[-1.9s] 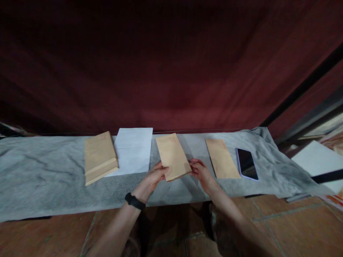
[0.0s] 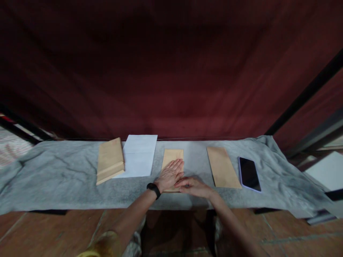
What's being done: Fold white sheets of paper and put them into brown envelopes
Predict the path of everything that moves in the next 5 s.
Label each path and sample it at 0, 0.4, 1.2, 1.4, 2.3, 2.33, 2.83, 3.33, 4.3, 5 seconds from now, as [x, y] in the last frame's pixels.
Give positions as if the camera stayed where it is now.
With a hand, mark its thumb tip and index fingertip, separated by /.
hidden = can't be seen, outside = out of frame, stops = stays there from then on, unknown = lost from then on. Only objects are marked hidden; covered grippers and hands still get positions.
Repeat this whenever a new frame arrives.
brown envelope: [173, 169] [173, 169] [173, 169] [173, 169] [173, 169] [173, 169] [173, 169] [173, 169] [183, 158] [176, 173]
left hand: [183, 174]/[184, 164] [182, 189]/[184, 177] [173, 193]/[179, 183] [171, 192]/[177, 181] [168, 190]/[175, 181] [168, 190]/[175, 181] [170, 189]/[172, 176] [165, 187]/[165, 173] [176, 181]/[175, 172] [167, 194]/[167, 178]
right hand: [179, 190]/[174, 189] [179, 171]/[175, 167] [178, 169]/[178, 159] [178, 175]/[178, 164] [181, 192]/[176, 180] [180, 192]/[176, 180] [177, 188]/[176, 177] [183, 188]/[178, 176] unknown

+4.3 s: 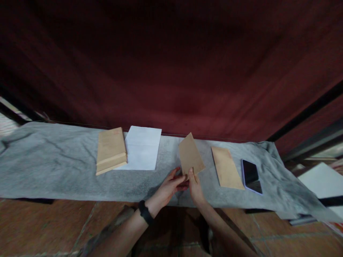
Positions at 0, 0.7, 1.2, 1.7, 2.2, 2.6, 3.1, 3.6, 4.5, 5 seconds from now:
brown envelope: [191, 155] [182, 169] stops
left hand: [184, 177]/[182, 168] [172, 189]/[172, 173] [191, 212]/[193, 191] [190, 218]/[195, 193] [181, 176]/[184, 176] [184, 166]/[185, 157] [195, 169]/[196, 159] [196, 183]/[198, 171] [199, 219]/[201, 194] [192, 235]/[199, 207]

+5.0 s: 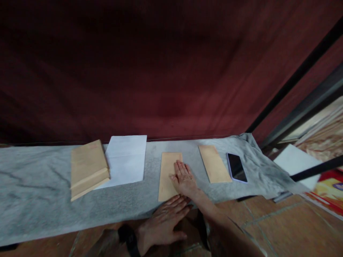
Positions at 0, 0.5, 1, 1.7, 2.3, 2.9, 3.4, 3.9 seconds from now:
left hand: [187, 242]/[192, 210] [167, 183]/[163, 175] [165, 179]/[160, 173] [166, 176]/[163, 179] [180, 186]/[178, 173] [187, 221]/[190, 195] [164, 184]/[165, 176] [170, 186]/[166, 184]
right hand: [172, 177]/[176, 164] [170, 193]/[170, 176] [170, 201]/[169, 182] [176, 187]/[175, 173] [180, 172]/[178, 163] [178, 171]/[178, 160] [173, 196]/[173, 179] [175, 198]/[171, 183]

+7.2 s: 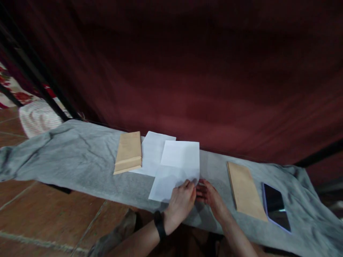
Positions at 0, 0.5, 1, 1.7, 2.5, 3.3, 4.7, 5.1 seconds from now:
white paper sheet: [178, 167] [197, 179] stops
left hand: [191, 188]/[194, 189] [199, 194]/[194, 178] [200, 201]/[195, 182] [194, 194]/[190, 179] [190, 190]/[191, 177] [180, 180]/[180, 170] [188, 186]/[181, 172] [195, 169]/[195, 160]
right hand: [202, 182]/[198, 183] [211, 188]/[212, 185] [210, 187]/[209, 183] unknown

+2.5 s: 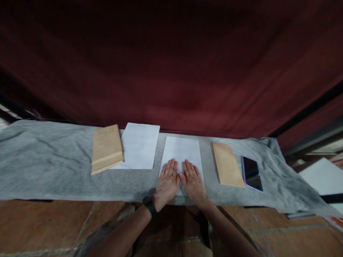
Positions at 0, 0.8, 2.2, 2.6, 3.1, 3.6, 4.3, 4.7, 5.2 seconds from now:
left hand: [176, 176]/[177, 163] [166, 167]/[165, 158] [174, 172]/[167, 160] [180, 155]/[180, 146] [177, 151]/[178, 143] [172, 149]/[168, 142] [182, 146]/[180, 140] [173, 145]/[170, 139] [177, 161]/[177, 152]
right hand: [182, 175]/[183, 164] [191, 174]/[197, 162] [193, 175]/[198, 164] [189, 155]/[189, 148] [181, 149]/[181, 143] [190, 149]/[196, 143] [184, 149]/[183, 143] [188, 149]/[194, 143] [186, 162]/[187, 153]

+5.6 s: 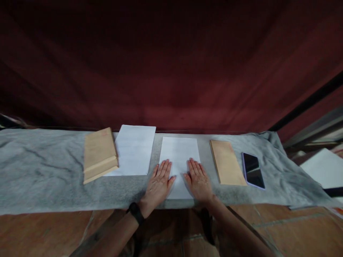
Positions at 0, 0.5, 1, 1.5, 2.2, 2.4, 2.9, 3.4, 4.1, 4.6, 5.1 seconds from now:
left hand: [174, 178]/[172, 164] [170, 198]/[178, 185] [163, 180]/[169, 178] [166, 164]/[163, 157] [161, 171]/[157, 158] [160, 171]/[159, 159] [180, 177]/[182, 163] [172, 171]/[167, 159] [171, 165]/[166, 155] [176, 161]/[177, 151] [171, 160]/[168, 150]
right hand: [186, 175]/[188, 162] [201, 173]/[193, 163] [208, 177]/[195, 165] [200, 165]/[200, 171] [200, 168]/[200, 162] [201, 169]/[200, 162] [177, 172]/[176, 161] [185, 171]/[187, 160] [197, 164]/[200, 156] [178, 158]/[178, 151] [185, 159]/[189, 150]

